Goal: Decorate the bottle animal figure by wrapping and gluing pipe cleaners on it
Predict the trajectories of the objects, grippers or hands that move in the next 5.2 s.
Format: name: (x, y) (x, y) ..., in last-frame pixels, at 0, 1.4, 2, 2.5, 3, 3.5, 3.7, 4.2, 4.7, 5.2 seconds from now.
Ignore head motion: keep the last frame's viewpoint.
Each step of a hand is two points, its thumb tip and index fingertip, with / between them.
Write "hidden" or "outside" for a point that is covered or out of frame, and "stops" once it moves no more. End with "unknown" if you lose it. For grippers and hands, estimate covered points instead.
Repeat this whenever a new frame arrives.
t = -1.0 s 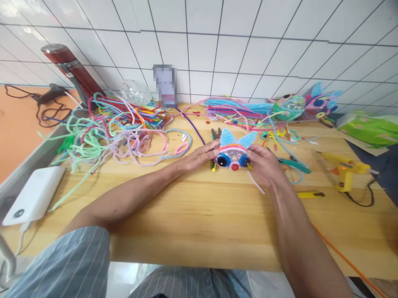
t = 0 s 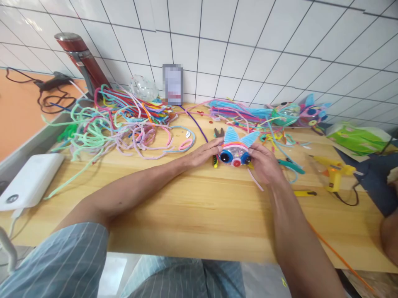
right hand: (245, 150)/(246, 148) (248, 152)/(240, 150) (241, 156)/(237, 147) (241, 157)/(238, 147) (240, 156)/(238, 147) (235, 159)/(234, 147) (236, 158)/(235, 146) (249, 150)/(244, 142) (261, 144)/(252, 145) (249, 151)/(241, 145)

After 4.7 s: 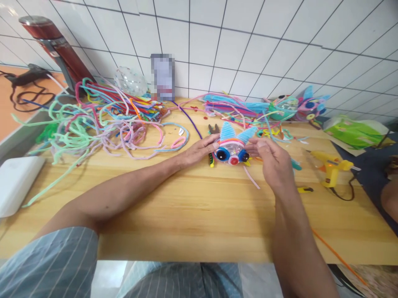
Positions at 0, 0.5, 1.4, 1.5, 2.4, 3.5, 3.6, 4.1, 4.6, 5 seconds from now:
left hand: (220, 146)/(230, 135) (221, 145)/(230, 136) (221, 147)/(229, 137) (221, 146)/(229, 137) (220, 148)/(229, 137) (213, 136)/(224, 133) (211, 136)/(222, 135) (244, 191)/(225, 195) (246, 205)/(230, 204) (233, 197)/(227, 202)
right hand: (257, 141)/(247, 143) (244, 149)/(236, 143) (241, 153)/(235, 145) (240, 154)/(235, 141) (230, 157)/(230, 143) (266, 147)/(273, 136) (265, 153)/(275, 140) (257, 194)/(265, 182) (258, 213)/(256, 199) (249, 214)/(248, 200)

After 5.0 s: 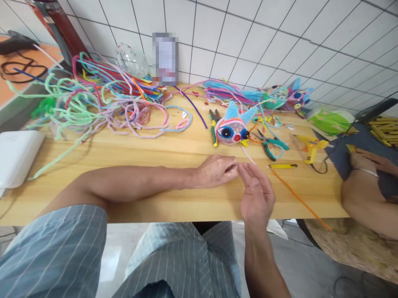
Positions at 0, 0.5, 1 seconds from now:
right hand: (252, 175)/(250, 166) (284, 174)/(259, 164) (276, 176)/(256, 161)

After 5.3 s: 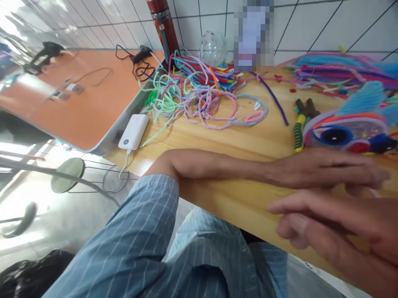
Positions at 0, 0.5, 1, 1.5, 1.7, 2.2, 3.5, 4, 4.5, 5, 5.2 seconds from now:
bottle animal figure with blue ears and red nose: (348, 131) (348, 131) (341, 137) (337, 127) (332, 126) (320, 123) (330, 134) (334, 136) (340, 136) (343, 137) (344, 136)

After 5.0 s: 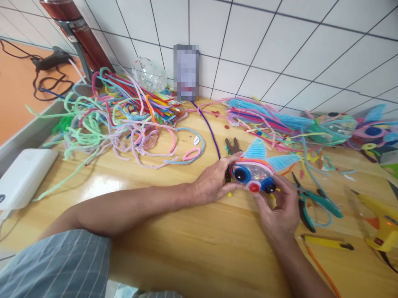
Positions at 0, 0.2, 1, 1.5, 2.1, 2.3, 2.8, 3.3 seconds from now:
left hand: (242, 189)/(243, 159) (242, 189)/(242, 166) (242, 188)/(239, 167) (242, 191)/(239, 168) (256, 163)/(251, 148) (265, 167)/(256, 156) (262, 168)/(253, 163) (265, 168)/(255, 164)
right hand: (252, 190)/(271, 176) (252, 190)/(271, 176) (252, 188)/(269, 173) (252, 188)/(271, 171) (252, 190)/(280, 172) (251, 192)/(271, 172) stops

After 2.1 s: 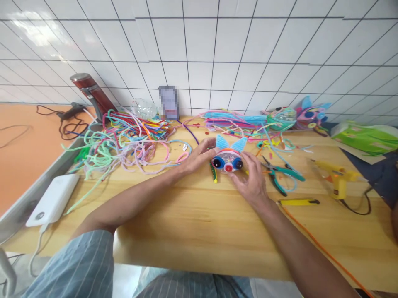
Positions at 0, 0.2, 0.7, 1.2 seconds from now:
left hand: (221, 149)/(221, 142) (229, 151)/(226, 147) (229, 153)/(226, 153) (230, 152)/(227, 153)

